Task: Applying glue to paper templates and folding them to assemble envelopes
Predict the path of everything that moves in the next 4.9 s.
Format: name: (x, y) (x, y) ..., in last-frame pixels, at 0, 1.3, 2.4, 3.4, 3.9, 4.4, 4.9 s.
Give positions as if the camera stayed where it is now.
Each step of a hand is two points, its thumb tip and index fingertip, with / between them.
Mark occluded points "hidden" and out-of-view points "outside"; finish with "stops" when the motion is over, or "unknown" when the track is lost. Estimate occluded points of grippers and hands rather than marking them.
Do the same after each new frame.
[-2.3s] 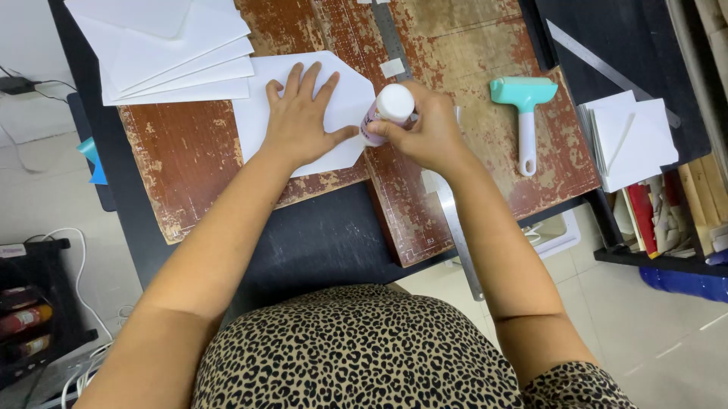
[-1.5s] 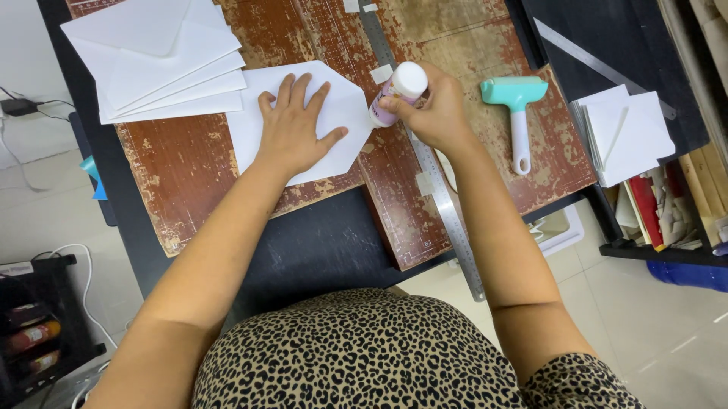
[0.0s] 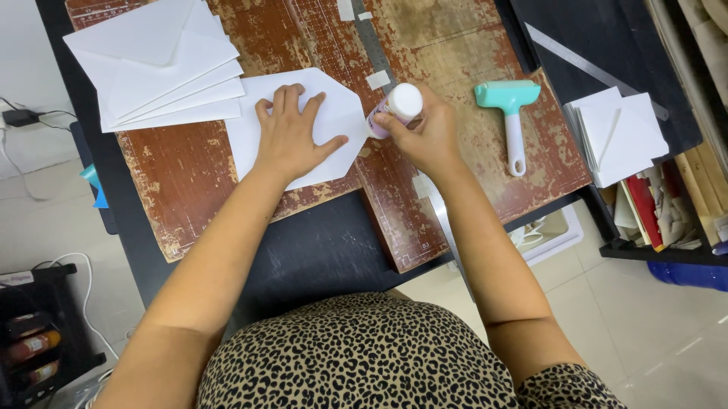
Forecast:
glue bottle with pink label: (394, 111) (483, 97) stops
white paper envelope: (292, 128) (288, 130) (299, 146) (297, 142) (295, 142) (284, 142) (286, 141)
left hand: (345, 139)/(320, 100) (312, 127)/(302, 106) (308, 162)/(289, 126) (321, 152)/(309, 118) (305, 163)/(306, 112) (249, 154)/(230, 105) (278, 161)/(299, 145)
right hand: (377, 112)/(397, 94) (482, 101)/(498, 85) (360, 167)/(385, 130) (359, 110)/(338, 79) (353, 113)/(339, 76) (308, 127)/(306, 95) (293, 158)/(297, 118)

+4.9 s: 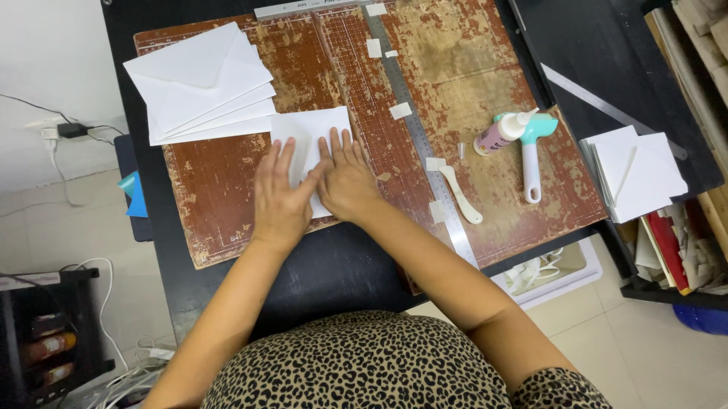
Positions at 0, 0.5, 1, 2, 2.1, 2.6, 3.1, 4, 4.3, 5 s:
white paper envelope: (311, 162) (308, 163) (307, 163) (309, 162) (309, 160) (309, 167) (300, 176) (299, 176) (300, 176) (308, 164)
cream bone folder: (461, 197) (461, 197) (461, 197) (461, 197) (461, 197) (421, 174) (386, 161) (364, 105) (377, 113) (358, 207)
left hand: (303, 180)/(323, 166) (323, 207)/(309, 161) (330, 192)/(327, 150) (324, 180)/(327, 151) (315, 175)/(319, 156) (327, 188)/(321, 162) (315, 198)/(313, 171) (313, 194)/(311, 167) (315, 194)/(312, 167) (315, 182)/(316, 159)
right hand: (316, 178)/(321, 142) (323, 173)/(320, 147) (328, 172)/(320, 145) (327, 254)/(323, 210) (340, 256)/(341, 218) (432, 175)/(423, 158) (376, 164)/(378, 157) (356, 129)/(350, 127) (372, 126)/(367, 123) (345, 208)/(326, 196)

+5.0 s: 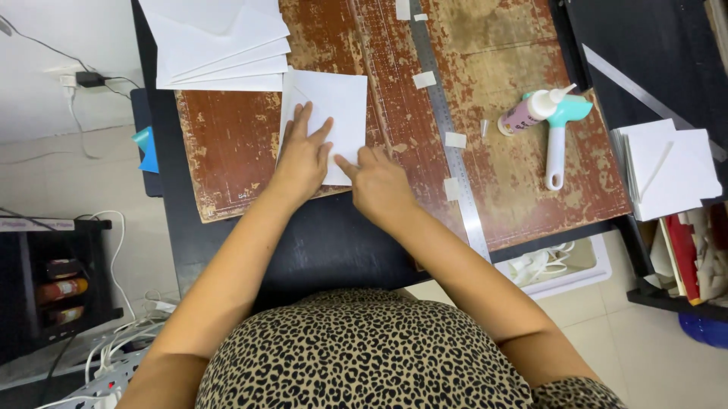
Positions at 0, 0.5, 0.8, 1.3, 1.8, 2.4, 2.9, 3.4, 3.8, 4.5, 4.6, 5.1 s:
glue bottle with pink label: (528, 112) (528, 112) (528, 112) (528, 112) (528, 112) (528, 112) (528, 112) (523, 101) (451, 42) (373, 32) (372, 32) (369, 37)
white paper envelope: (322, 127) (323, 128) (321, 128) (319, 128) (343, 138) (448, 24) (445, 19) stops
white paper envelope: (213, 27) (213, 27) (213, 27) (213, 27) (213, 27) (215, 23) (230, 82) (305, 120) (313, 123) stops
cream bone folder: (370, 174) (389, 191) (406, 169) (374, 95) (429, 87) stops
left hand: (327, 145)/(331, 122) (352, 156)/(331, 121) (358, 167)/(332, 121) (355, 171)/(348, 138) (341, 198)/(344, 160) (223, 61)/(152, 17) (275, 119)/(266, 118) (353, 150)/(330, 162) (358, 153)/(361, 119) stops
right hand: (356, 175)/(338, 161) (391, 199)/(372, 187) (406, 178)/(395, 170) (378, 103)/(369, 78) (374, 81)/(384, 66) (469, 45)/(497, 21) (489, 135)/(529, 130) (501, 110)/(534, 98) (441, 54)/(453, 29) (364, 39)/(373, 16) (362, 41)/(372, 17) (358, 45)/(368, 22)

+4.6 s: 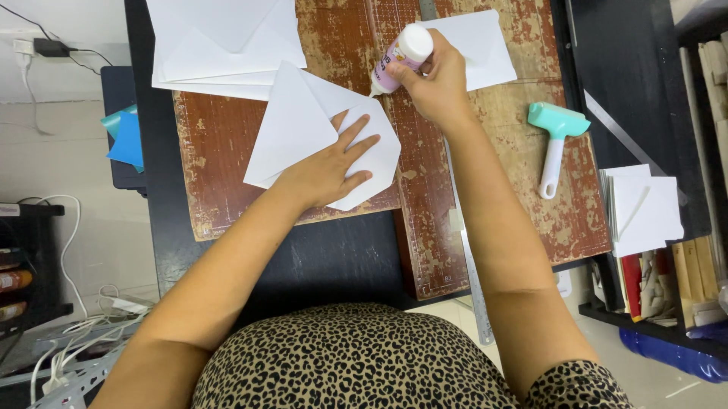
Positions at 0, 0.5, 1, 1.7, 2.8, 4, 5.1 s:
glue bottle with pink label: (400, 59) (397, 64) (397, 64) (399, 66) (420, 96) (400, 180) (379, 194)
right hand: (388, 66)/(402, 43) (384, 70)/(397, 48) (383, 70)/(398, 50) (386, 73)/(399, 53) (406, 99)/(420, 80) (389, 188)/(404, 162) (361, 202)/(370, 181)

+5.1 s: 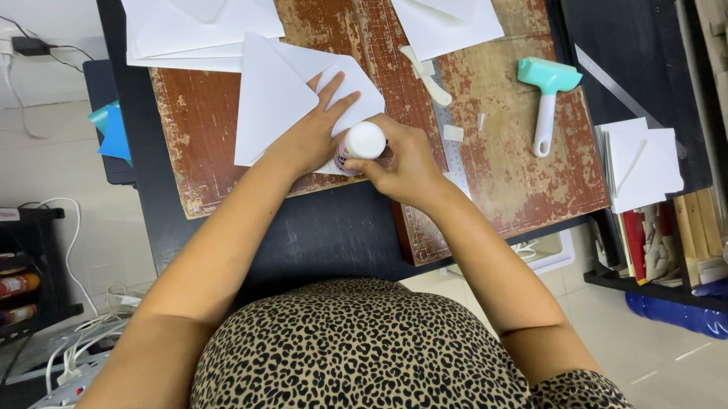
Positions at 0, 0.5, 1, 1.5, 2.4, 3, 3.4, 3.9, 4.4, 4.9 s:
glue bottle with pink label: (359, 149) (381, 132) (402, 117) (398, 121) (372, 140) (527, 108) (513, 111) stops
white paper envelope: (308, 108) (309, 107) (308, 108) (308, 107) (309, 106) (295, 108) (313, 119) (302, 122) (294, 124) (295, 125)
left hand: (350, 131)/(356, 96) (357, 130)/(359, 96) (358, 130)/(358, 97) (358, 129)/(357, 96) (346, 124)/(348, 102) (311, 109)/(302, 69) (317, 125)/(316, 86) (315, 115)/(321, 92) (291, 117)/(295, 70) (328, 114)/(327, 96)
right hand: (344, 163)/(352, 140) (363, 146)/(379, 126) (387, 127)/(398, 103) (384, 133)/(395, 109) (355, 154)/(371, 125) (538, 107)/(525, 111) (492, 115)/(533, 98) (385, 133)/(379, 100) (310, 110)/(318, 68) (291, 194)/(295, 138)

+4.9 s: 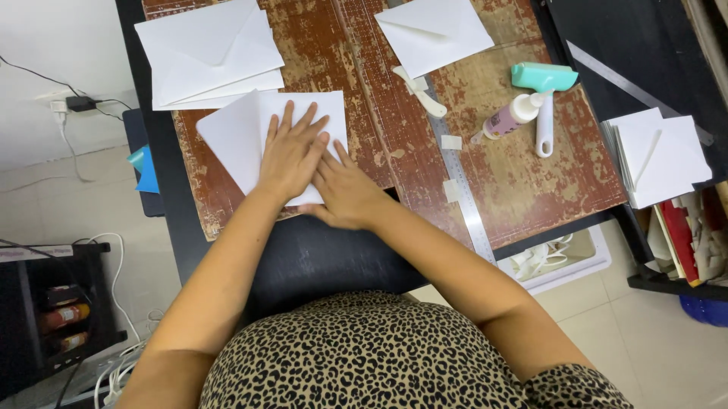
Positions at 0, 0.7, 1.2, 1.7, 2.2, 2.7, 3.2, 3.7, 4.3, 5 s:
white paper envelope: (298, 149) (310, 148) (310, 148) (309, 137) (308, 131) (310, 132) (312, 131) (313, 130) (318, 136) (392, 54)
cream bone folder: (419, 93) (414, 92) (349, 123) (355, 119) (364, 169) (389, 192) (360, 101) (362, 99) (400, 182) (422, 162)
left hand: (327, 136)/(328, 120) (359, 163)/(330, 123) (346, 169)/(321, 134) (314, 158)/(316, 129) (322, 148)/(317, 127) (345, 158)/(319, 126) (357, 170)/(325, 124) (342, 158)/(326, 123) (365, 192)/(335, 135) (338, 199)/(340, 184)
right hand: (299, 212)/(299, 161) (418, 98)/(415, 77) (351, 133)/(340, 113) (358, 125)/(347, 116) (353, 167)/(341, 165) (391, 198)/(384, 193) (361, 108)/(354, 89) (362, 104)/(357, 86) (398, 193)/(387, 172) (405, 79)/(415, 67)

